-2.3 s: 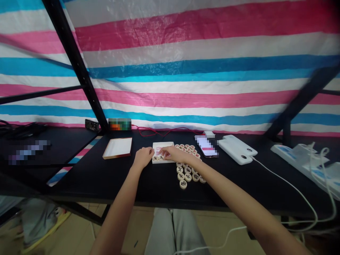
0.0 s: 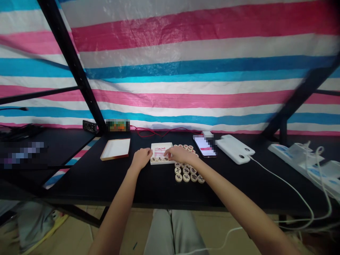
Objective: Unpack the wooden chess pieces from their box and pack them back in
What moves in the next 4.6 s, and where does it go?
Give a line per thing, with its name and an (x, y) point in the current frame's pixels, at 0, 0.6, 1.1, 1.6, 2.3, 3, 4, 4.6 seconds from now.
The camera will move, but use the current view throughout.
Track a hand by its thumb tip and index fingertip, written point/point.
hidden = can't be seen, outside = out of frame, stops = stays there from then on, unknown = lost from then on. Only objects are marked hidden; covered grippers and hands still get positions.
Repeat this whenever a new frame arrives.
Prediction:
round wooden chess piece: (178, 178) (178, 178) (178, 178) (178, 178) (178, 178) (178, 178) (171, 157) (171, 160)
right hand: (170, 158)/(165, 157) (170, 157)/(167, 158) (163, 157)/(158, 157) (167, 156)/(159, 153) (162, 158)/(161, 160) (185, 187)/(176, 180) (172, 158)/(170, 155) (171, 156)/(171, 157)

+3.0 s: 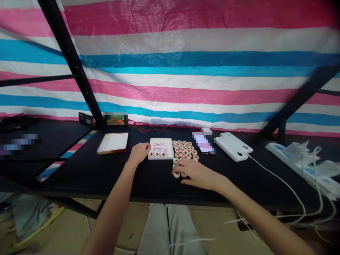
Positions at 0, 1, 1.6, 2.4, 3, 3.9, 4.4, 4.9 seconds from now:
round wooden chess piece: (176, 174) (170, 153) (170, 156) stops
round wooden chess piece: (176, 167) (176, 167) (176, 167) (176, 168) (172, 166) (154, 150) stops
right hand: (184, 183)/(175, 175) (171, 154)/(169, 151) (170, 151)/(170, 152) (178, 172)/(174, 167) (173, 168)/(172, 163) (156, 151)/(153, 147) (158, 148)/(155, 146) (161, 148)/(156, 147)

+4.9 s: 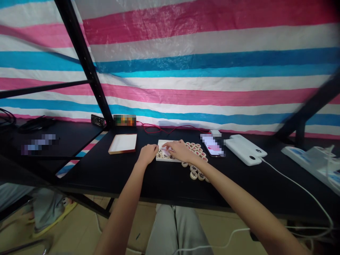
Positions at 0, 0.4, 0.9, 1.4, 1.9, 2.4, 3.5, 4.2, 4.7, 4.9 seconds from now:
round wooden chess piece: (184, 164) (184, 164) (183, 162) (166, 150) stops
round wooden chess piece: (193, 176) (193, 176) (193, 176) (193, 176) (193, 176) (193, 176) (177, 151) (171, 152) stops
right hand: (169, 150)/(164, 148) (187, 166)/(186, 162) (183, 164)/(183, 158) (169, 152)/(166, 149) (170, 152)/(164, 149) (174, 150)/(166, 147) (176, 157)/(175, 152) (174, 154)/(171, 150) stops

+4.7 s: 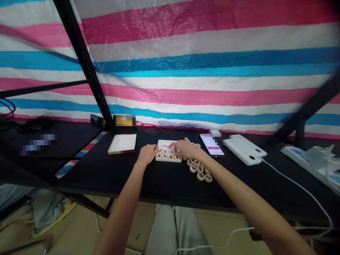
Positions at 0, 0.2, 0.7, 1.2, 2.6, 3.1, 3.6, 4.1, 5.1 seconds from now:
round wooden chess piece: (193, 169) (193, 169) (193, 169) (193, 169) (176, 151) stops
round wooden chess piece: (196, 163) (196, 163) (196, 163) (196, 163) (196, 163) (196, 163) (196, 163) (191, 161) (177, 147)
right hand: (175, 152)/(171, 147) (175, 151)/(170, 147) (176, 150)/(171, 148) (182, 153)/(179, 153) (178, 153)/(173, 150) (181, 148)/(177, 149) (193, 167)/(188, 160) (193, 163)/(189, 160) (179, 147)/(174, 147)

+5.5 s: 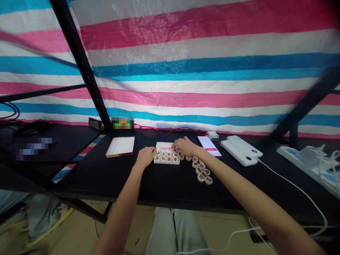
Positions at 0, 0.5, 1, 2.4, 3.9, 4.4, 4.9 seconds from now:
round wooden chess piece: (195, 164) (195, 164) (194, 164) (169, 150) stops
round wooden chess piece: (201, 178) (201, 178) (201, 178) (201, 178) (188, 170) (164, 148) (164, 150)
right hand: (176, 148)/(173, 149) (195, 165)/(191, 164) (195, 166)/(191, 162) (172, 151)/(169, 150) (188, 172)/(185, 169) (165, 149)/(160, 147) (166, 146)/(162, 146)

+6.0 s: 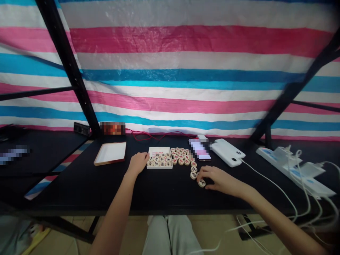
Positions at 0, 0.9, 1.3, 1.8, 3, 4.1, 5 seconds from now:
round wooden chess piece: (202, 183) (155, 152) (153, 154) stops
pair of round wooden chess pieces: (194, 172) hidden hidden hidden (198, 174) (174, 147) (168, 150)
right hand: (207, 188)/(200, 183) (156, 155)/(153, 151) (153, 156)/(150, 151) (153, 155)/(153, 153) (198, 180)/(195, 169) (174, 150)/(171, 146) (168, 148)/(166, 149)

